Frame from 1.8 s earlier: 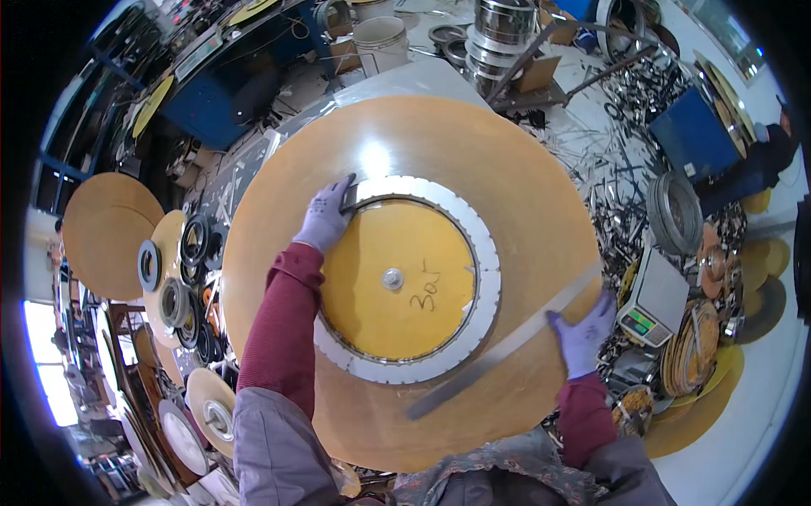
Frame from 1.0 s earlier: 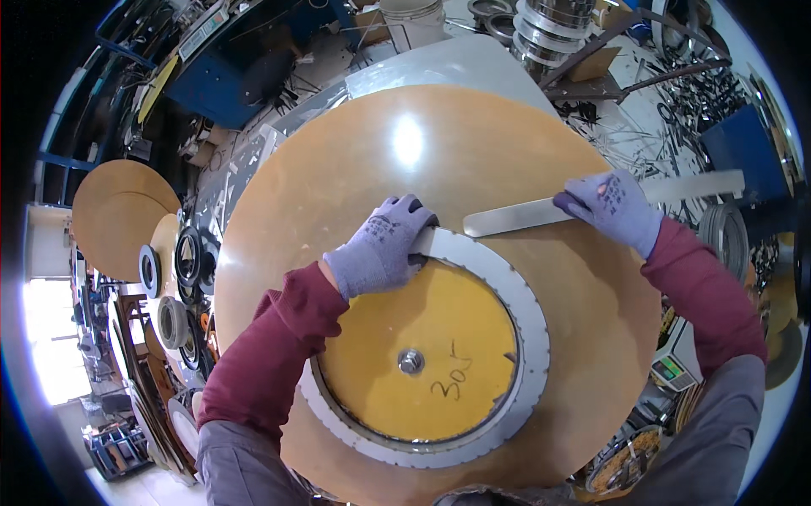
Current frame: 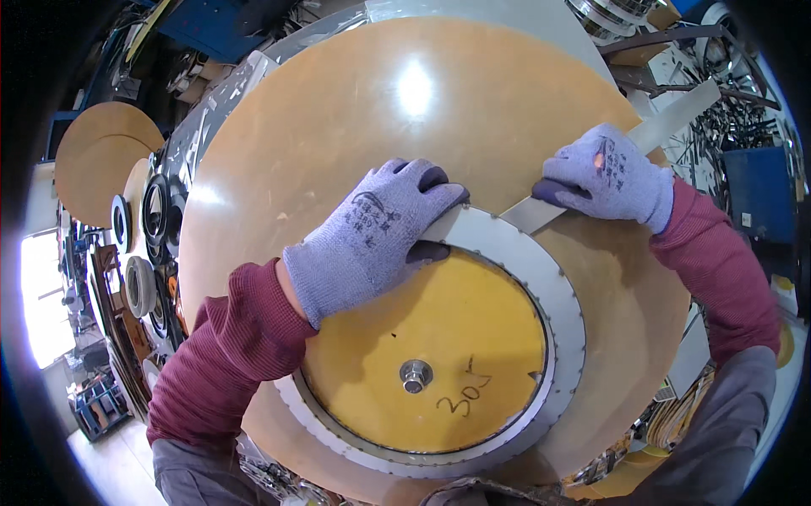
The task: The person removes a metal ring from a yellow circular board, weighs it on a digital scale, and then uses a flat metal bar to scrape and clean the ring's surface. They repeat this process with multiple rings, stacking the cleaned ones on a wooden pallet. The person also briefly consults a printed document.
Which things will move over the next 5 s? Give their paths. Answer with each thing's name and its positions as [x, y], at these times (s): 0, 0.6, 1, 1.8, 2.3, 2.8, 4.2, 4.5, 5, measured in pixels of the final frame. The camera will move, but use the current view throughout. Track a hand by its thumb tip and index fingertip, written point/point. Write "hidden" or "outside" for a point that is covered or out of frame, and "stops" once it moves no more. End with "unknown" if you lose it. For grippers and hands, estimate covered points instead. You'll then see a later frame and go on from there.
coiled metal strip ring: [428, 342] [429, 351] [437, 351] [429, 314] [414, 363] [406, 379] [349, 496] [361, 503] outside
long flat metal bar: [602, 164] [621, 334] [622, 366] [642, 325] [583, 344] [605, 391] [511, 500] [536, 452] [532, 490]
round turntable with yellow disc marked 305: [416, 376] [416, 376] [416, 376] [413, 356] [415, 361] [413, 376] stops
left hand: [437, 252]/[457, 206] [449, 248]/[459, 198] [452, 245]/[459, 195] [379, 218]/[364, 171] [315, 279]/[301, 250] [301, 309]/[294, 272] [302, 498]/[304, 487] [310, 503]/[314, 491] outside
right hand: [542, 194]/[557, 182] [637, 340]/[639, 333] [632, 370]/[634, 369] [611, 315]/[618, 307] [551, 340]/[557, 322] [566, 351]/[556, 302] [497, 505]/[516, 495] [535, 418]/[568, 402] outside

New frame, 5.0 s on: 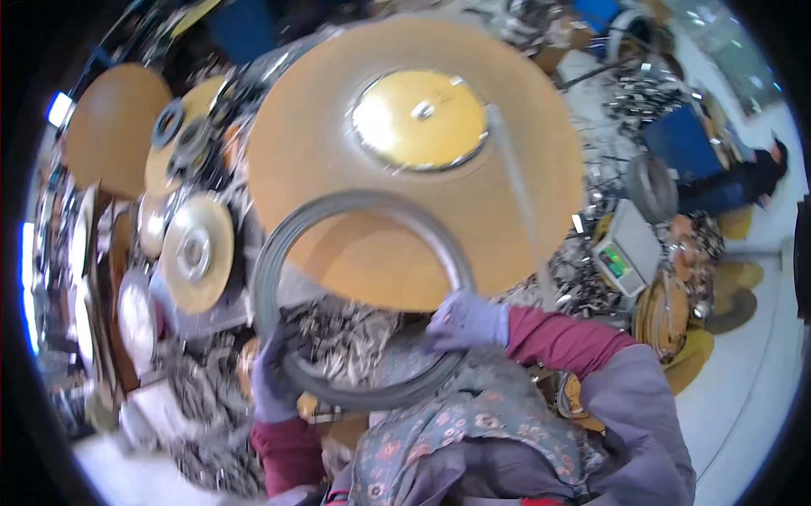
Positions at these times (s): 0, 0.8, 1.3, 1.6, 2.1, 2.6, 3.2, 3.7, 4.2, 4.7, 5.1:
coiled metal strip ring: [364, 299] [738, 254] [693, 221] [669, 228] [646, 238] [641, 244] [641, 244] [652, 241] [647, 245] stops
long flat metal bar: [523, 202] [529, 212] [495, 214] [500, 211] [509, 213] [536, 212] [536, 195] [509, 194] [587, 190] stops
left hand: [273, 333]/[287, 324] [535, 185]/[515, 158] [501, 187]/[492, 158] [503, 187]/[495, 157] [509, 186]/[504, 158] [535, 166]/[516, 144] [532, 159]/[511, 138] [505, 150]/[489, 129] [594, 198]/[596, 181] [614, 263]/[608, 265] [614, 264]/[607, 266]
right hand: [432, 351]/[445, 336] [679, 325]/[674, 309] [662, 268]/[665, 258] [634, 279]/[640, 270] [614, 294]/[623, 279] [608, 393]/[614, 382] [610, 388]/[617, 377] [614, 297]/[632, 281] [612, 293]/[619, 279] [604, 296]/[616, 281] [612, 296]/[621, 280]

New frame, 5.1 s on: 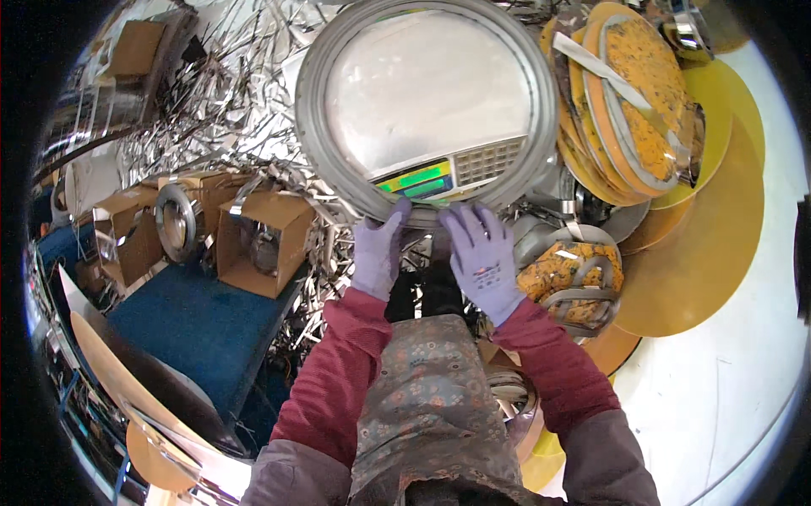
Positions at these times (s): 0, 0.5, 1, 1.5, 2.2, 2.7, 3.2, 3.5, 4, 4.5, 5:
coiled metal strip ring: [426, 108] [408, 114] [375, 124] [345, 133] [415, 114] [412, 122] [401, 124] [379, 125] [379, 125] [404, 119] [414, 113]
thin loose metal strip: hidden hidden [406, 212] [358, 324] hidden hidden [458, 198] [424, 183] [396, 310] [187, 302] [324, 349]
left hand: [402, 201]/[403, 198] [398, 211]/[406, 199] [369, 220]/[389, 223] [195, 253]/[205, 206] [434, 234]/[428, 212] [415, 217]/[422, 208] [418, 218]/[425, 209] [420, 257]/[428, 246] [327, 295]/[424, 275] [170, 425]/[159, 388] [267, 364]/[284, 328]
right hand: [459, 252]/[445, 211] [460, 227]/[447, 196] [442, 241]/[435, 220] [427, 309]/[420, 255] [483, 232]/[465, 198] [470, 219]/[466, 202] [479, 205]/[474, 195] [493, 196]/[487, 184] [428, 475]/[415, 463] [459, 247]/[463, 198] [471, 224]/[474, 203]

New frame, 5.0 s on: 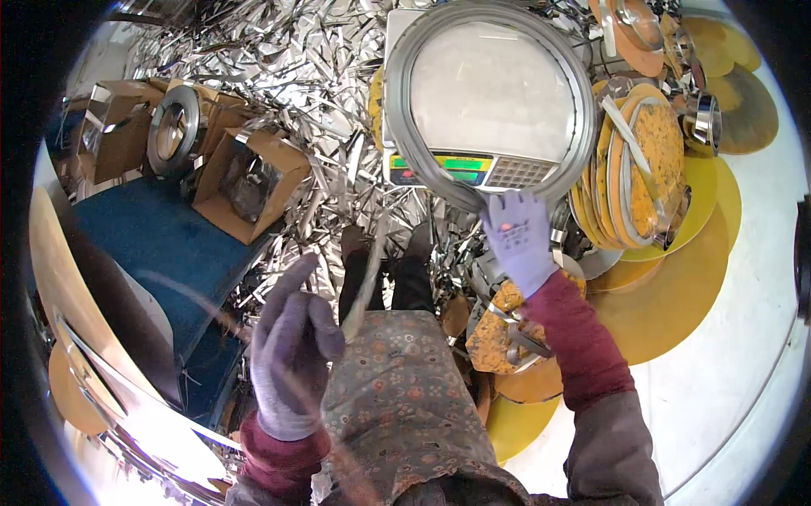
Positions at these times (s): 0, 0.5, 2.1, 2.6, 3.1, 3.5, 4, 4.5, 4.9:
thin loose metal strip: [361, 291] [349, 254] hidden hidden [309, 354] [345, 322] [397, 320] [308, 276] [356, 179]
left hand: [290, 295]/[312, 260] [338, 302]/[356, 276] [277, 396]/[282, 386] [309, 402]/[321, 395] [303, 377]/[313, 369] [368, 367]/[370, 354] [422, 368]/[432, 350] [347, 293]/[308, 268] [379, 215]/[379, 186]
right hand: [489, 221]/[498, 204] [505, 200]/[508, 185] [547, 284]/[551, 241] [507, 231]/[515, 184] [505, 204]/[509, 193] [531, 194]/[528, 178] [547, 183]/[548, 165] [520, 210]/[523, 195] [522, 213]/[525, 192]

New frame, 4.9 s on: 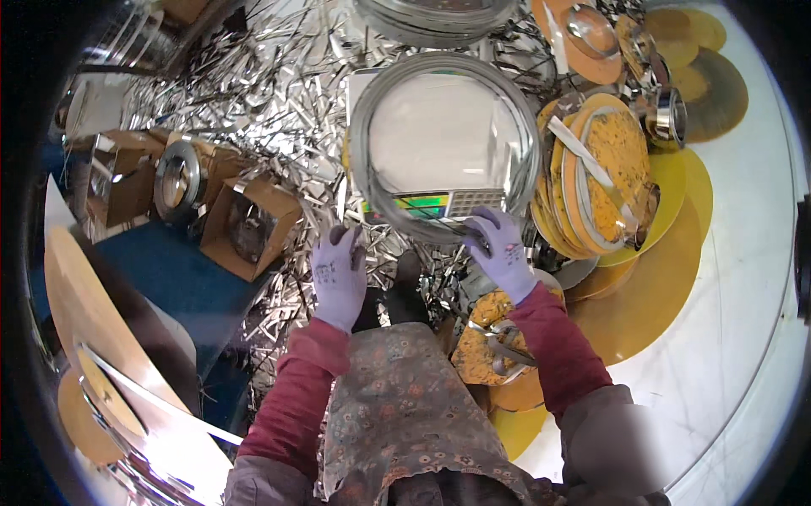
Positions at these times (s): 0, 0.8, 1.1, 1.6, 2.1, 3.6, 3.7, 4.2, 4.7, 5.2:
thin bent metal scrap strip: hidden hidden hidden hidden hidden [442, 220] [442, 219] [458, 203] [470, 184] [499, 160]
left hand: [356, 253]/[353, 229] [491, 135]/[521, 119] [494, 133]/[516, 125] [496, 136]/[521, 136] [336, 123]/[328, 102] [354, 141]/[344, 128] [353, 144]/[342, 133] [337, 148]/[336, 141] [348, 140]/[340, 125] [354, 125]/[349, 115]
right hand: [479, 238]/[479, 220] [522, 137]/[526, 132] [520, 145]/[531, 134] [517, 182]/[526, 182] [510, 201]/[518, 195] [469, 216]/[454, 209] [469, 214]/[456, 208] [508, 213]/[491, 199] [556, 245]/[532, 233] [604, 301]/[595, 301]

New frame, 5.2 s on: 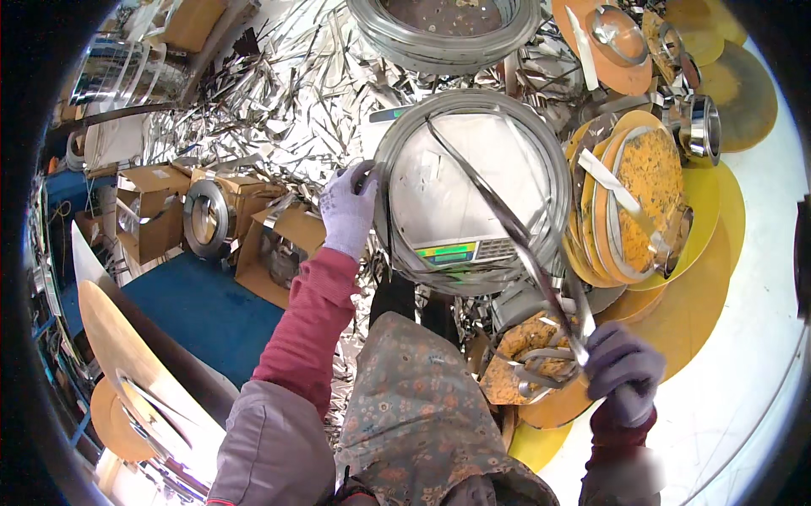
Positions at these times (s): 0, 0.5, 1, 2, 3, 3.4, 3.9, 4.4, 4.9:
coiled metal strip ring: [471, 192] [471, 191] [470, 189] [472, 197] [422, 305] [268, 406] [231, 408] [221, 433] [220, 417]
thin bent metal scrap strip: [520, 240] [444, 290] [454, 247] hidden hidden hidden hidden hidden hidden
left hand: [373, 177]/[368, 165] [427, 149]/[412, 120] [334, 225]/[339, 209] [364, 193]/[341, 171] [305, 409]/[264, 392] [260, 491]/[249, 488] [245, 475]/[245, 478] [255, 489]/[233, 482] [263, 483]/[240, 477]
right hand: [602, 392]/[594, 392] [448, 425]/[426, 405] [472, 352]/[447, 329] [560, 218]/[590, 202] [554, 284]/[572, 250] [235, 435]/[231, 401] [182, 404]/[164, 381] [209, 464]/[186, 451] [264, 473]/[260, 469]

